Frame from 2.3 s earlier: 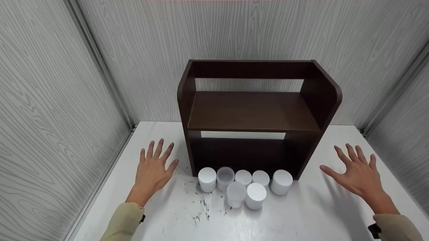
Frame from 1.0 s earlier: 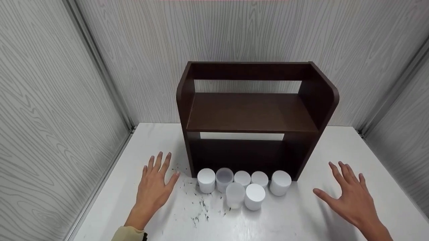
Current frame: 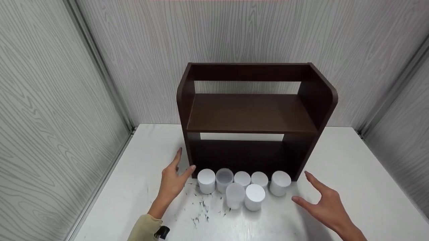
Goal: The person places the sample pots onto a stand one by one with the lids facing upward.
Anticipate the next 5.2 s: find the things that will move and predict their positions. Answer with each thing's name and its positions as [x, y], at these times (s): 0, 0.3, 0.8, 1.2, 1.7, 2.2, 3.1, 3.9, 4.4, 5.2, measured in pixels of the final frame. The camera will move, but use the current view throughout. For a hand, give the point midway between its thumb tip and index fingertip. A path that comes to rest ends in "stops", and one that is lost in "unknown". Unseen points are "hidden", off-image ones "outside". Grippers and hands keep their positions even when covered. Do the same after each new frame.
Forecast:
left hand: [185, 153] [186, 151] [189, 147] [191, 145] stops
right hand: [296, 181] [291, 179] [289, 176] [285, 174] [281, 175] [279, 176] [279, 176] [279, 178] [279, 177] [282, 171]

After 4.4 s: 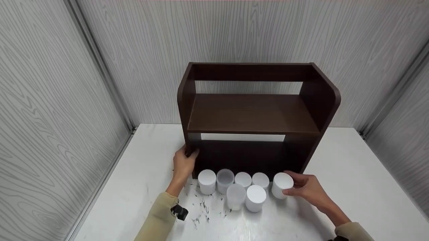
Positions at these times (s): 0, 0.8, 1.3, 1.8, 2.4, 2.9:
white lidded sample pot: [282, 185] [284, 179] [282, 173] [275, 164] [268, 145] [257, 128]
right hand: [281, 178] [283, 172] [280, 166] [274, 156] [266, 136] [255, 118]

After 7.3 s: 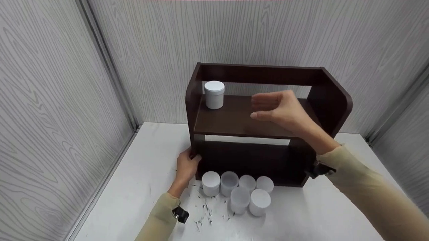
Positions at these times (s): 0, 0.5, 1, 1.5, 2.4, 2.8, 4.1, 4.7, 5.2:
right hand: [248, 105] [272, 151] [274, 179] [268, 194] [264, 198] [262, 198] stops

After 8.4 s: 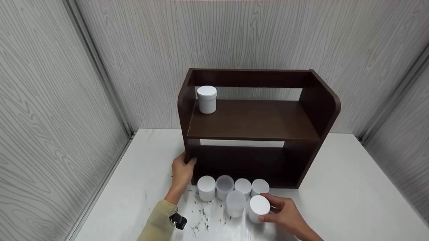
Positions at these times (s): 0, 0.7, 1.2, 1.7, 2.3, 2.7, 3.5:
white lidded sample pot: [259, 209] [259, 207] [259, 203] [258, 201] [256, 194] [254, 189] [248, 175]
right hand: [257, 201] [257, 199] [258, 196] [256, 193] [254, 187] [250, 182] [246, 167]

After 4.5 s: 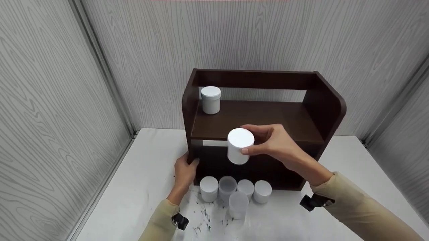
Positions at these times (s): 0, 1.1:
white lidded sample pot: [240, 146] [239, 109]
right hand: [238, 136] [235, 98]

